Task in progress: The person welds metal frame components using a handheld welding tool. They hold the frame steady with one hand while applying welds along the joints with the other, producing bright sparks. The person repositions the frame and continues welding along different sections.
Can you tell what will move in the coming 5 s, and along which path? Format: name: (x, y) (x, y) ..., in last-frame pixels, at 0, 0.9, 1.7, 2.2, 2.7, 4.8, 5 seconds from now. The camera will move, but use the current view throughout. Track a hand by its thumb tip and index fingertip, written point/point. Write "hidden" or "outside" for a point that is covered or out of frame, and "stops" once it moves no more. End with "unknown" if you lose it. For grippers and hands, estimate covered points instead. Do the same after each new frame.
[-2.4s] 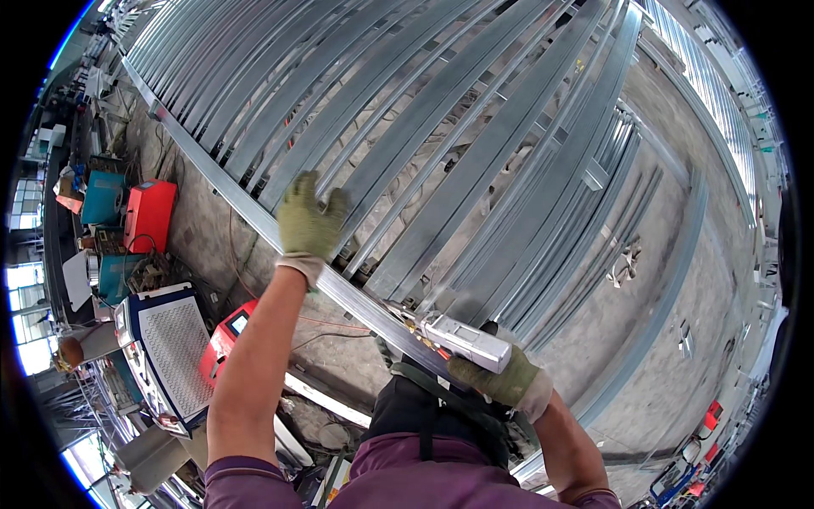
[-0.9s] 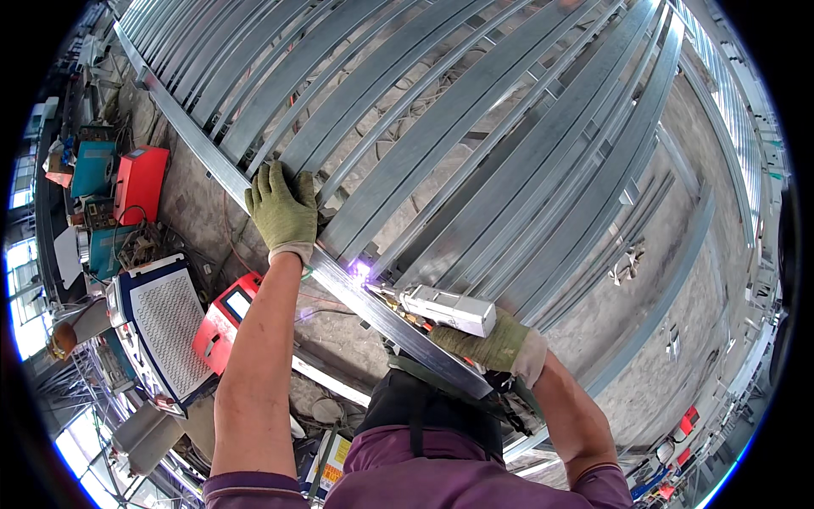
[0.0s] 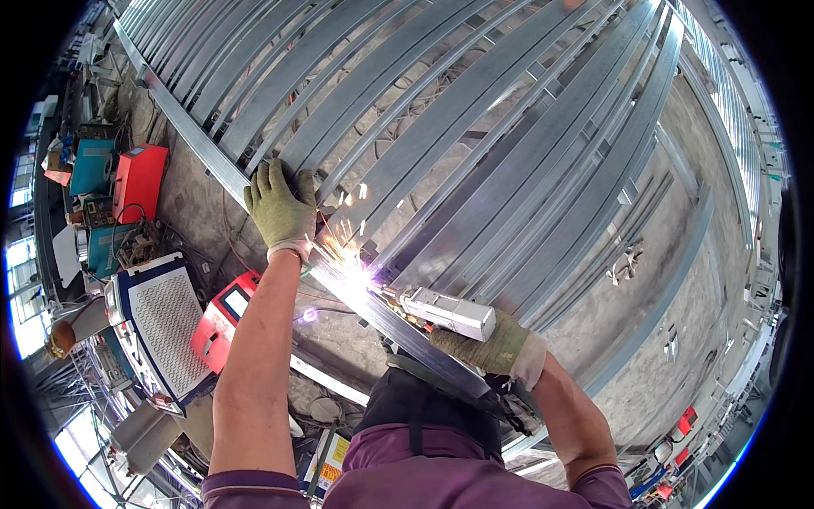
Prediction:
silver handheld laser welding gun: (445, 313) (451, 323) (499, 308) (476, 282) (483, 296) (395, 280) (395, 280)
left hand: (305, 173)/(276, 160) (307, 173)/(277, 159) (306, 175)/(276, 162) (313, 181)/(281, 162) (391, 188)/(369, 182) stops
right hand: (436, 347)/(433, 320) (439, 351)/(437, 326) (482, 339)/(479, 336) (452, 309)/(454, 300) (456, 320)/(460, 307) (389, 313)/(383, 292) (384, 312)/(382, 290)

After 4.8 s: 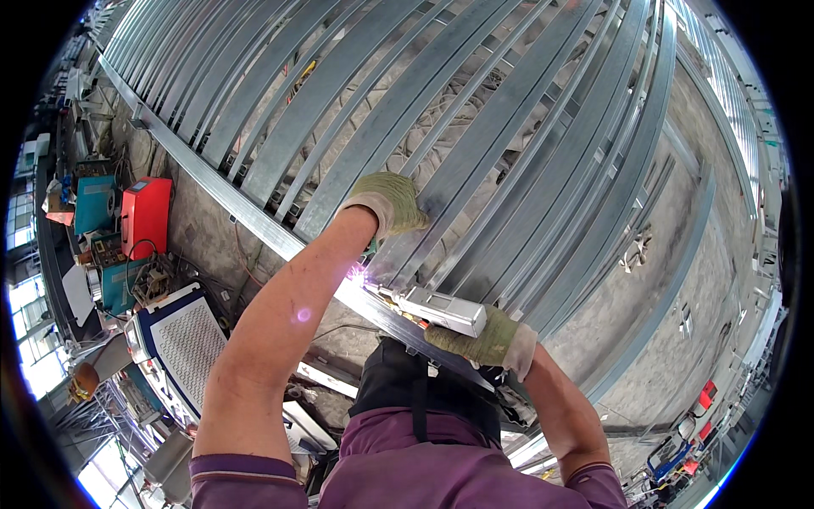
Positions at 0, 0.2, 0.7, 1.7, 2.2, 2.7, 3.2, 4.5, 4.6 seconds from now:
silver handheld laser welding gun: (439, 310) (440, 311) (441, 312) (444, 314) (446, 315) (449, 317) (452, 318) (458, 322) (458, 323)
right hand: (438, 342)/(427, 322) (434, 343)/(427, 320) (434, 341)/(429, 320) (437, 342)/(433, 325) (437, 341)/(435, 322) (440, 345)/(435, 323) (443, 347)/(439, 325) (450, 351)/(441, 331) (452, 351)/(441, 331)

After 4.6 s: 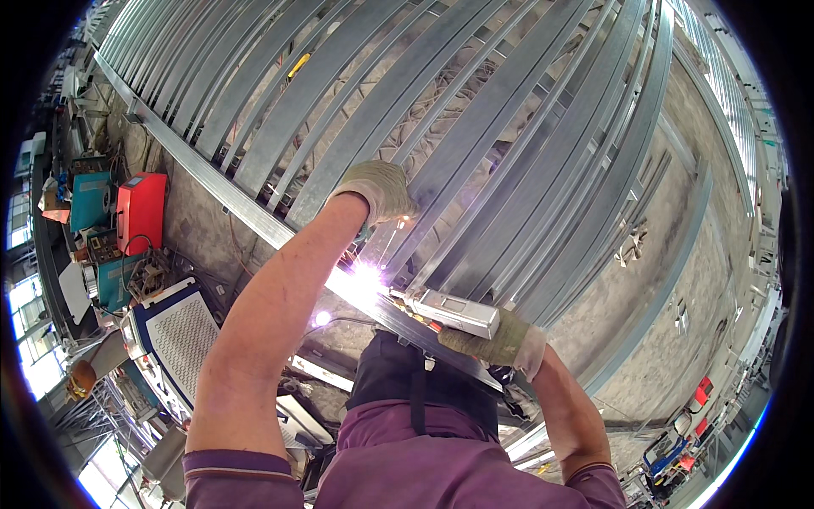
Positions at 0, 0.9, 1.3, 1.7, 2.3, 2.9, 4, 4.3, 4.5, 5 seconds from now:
silver handheld laser welding gun: (452, 313) (456, 316) (459, 317) (461, 319) (464, 321) (465, 324) (464, 341) (466, 342) (466, 342) (462, 349)
left hand: (417, 211)/(388, 203) (415, 211)/(387, 203) (414, 212)/(387, 202) (414, 213)/(386, 204) (413, 212)/(385, 205) (409, 208)/(386, 204) (377, 170)/(361, 172) (369, 167)/(358, 167) (369, 164)/(361, 166) (374, 176)/(361, 173)
right hand: (446, 342)/(434, 322) (449, 345)/(442, 320) (451, 345)/(444, 322) (452, 346)/(446, 322) (455, 349)/(447, 323) (456, 352)/(451, 326) (453, 369)/(457, 347) (454, 370)/(458, 349) (454, 370)/(460, 350) (450, 376)/(456, 353)

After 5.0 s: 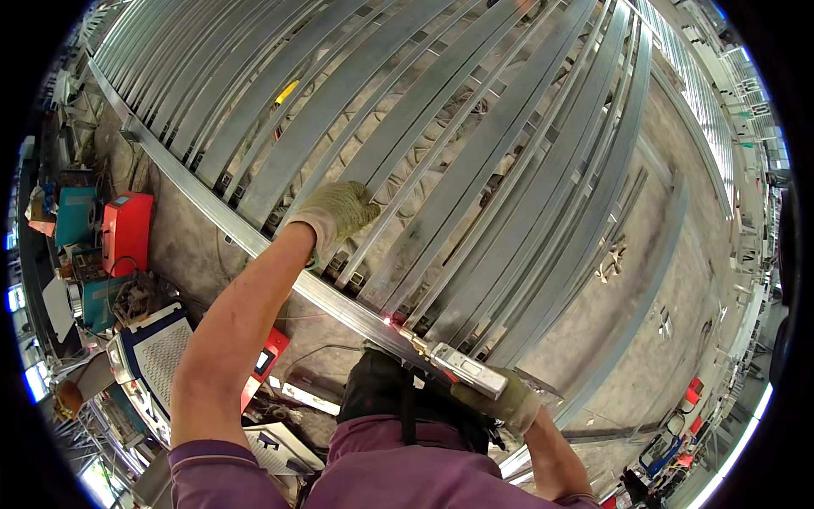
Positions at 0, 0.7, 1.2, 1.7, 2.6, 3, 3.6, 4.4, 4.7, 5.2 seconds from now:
silver handheld laser welding gun: (463, 369) (463, 367) (482, 347) (434, 320) (439, 302) (417, 309) (416, 310) (420, 311) (421, 313) (425, 316)
left hand: (376, 210)/(361, 206) (374, 207)/(357, 199) (390, 220)/(374, 214) (383, 214)/(382, 207) (391, 217)/(378, 212) (383, 215)/(380, 208) stops
right hand: (454, 395)/(457, 373) (454, 392)/(456, 371) (468, 375)/(465, 353) (423, 345)/(421, 326) (426, 335)/(420, 309) (407, 338)/(403, 312) (409, 337)/(400, 314) (412, 341)/(404, 312) (412, 342)/(406, 316) (415, 344)/(410, 322)

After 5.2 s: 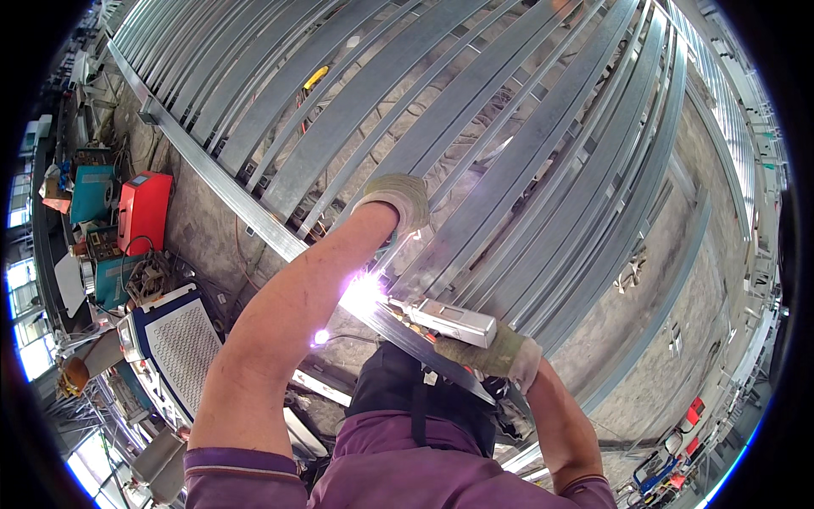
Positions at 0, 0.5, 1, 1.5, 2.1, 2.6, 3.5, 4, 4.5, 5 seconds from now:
silver handheld laser welding gun: (450, 322) (475, 333) (457, 332) (429, 306) (401, 276) (395, 275) (397, 276) (401, 280) (404, 281) (408, 283)
left hand: (415, 216)/(408, 208) (415, 195)/(400, 191) (375, 194)/(358, 191) (378, 197)/(362, 187) stops
right hand: (439, 351)/(434, 327) (458, 361)/(457, 335) (442, 358)/(442, 333) (412, 332)/(414, 310) (392, 304)/(385, 284) (389, 299)/(384, 282) (391, 299)/(384, 283) (392, 308)/(387, 288) (401, 299)/(390, 285) (400, 311)/(394, 291)

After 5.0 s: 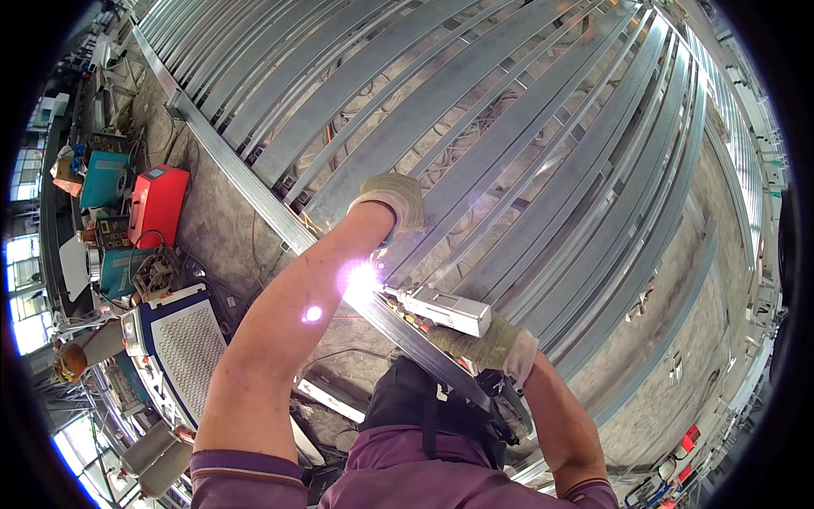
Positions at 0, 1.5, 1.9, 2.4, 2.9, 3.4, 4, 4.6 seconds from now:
silver handheld laser welding gun: (444, 310) (451, 319) (453, 321) (456, 323) (459, 325) (461, 328) (465, 332) (467, 333)
right hand: (436, 338)/(428, 317) (443, 346)/(435, 319) (448, 344)/(439, 323) (450, 348)/(440, 324) (447, 355)/(441, 327) (450, 356)/(443, 324) (451, 359)/(448, 332) (454, 362)/(449, 333)

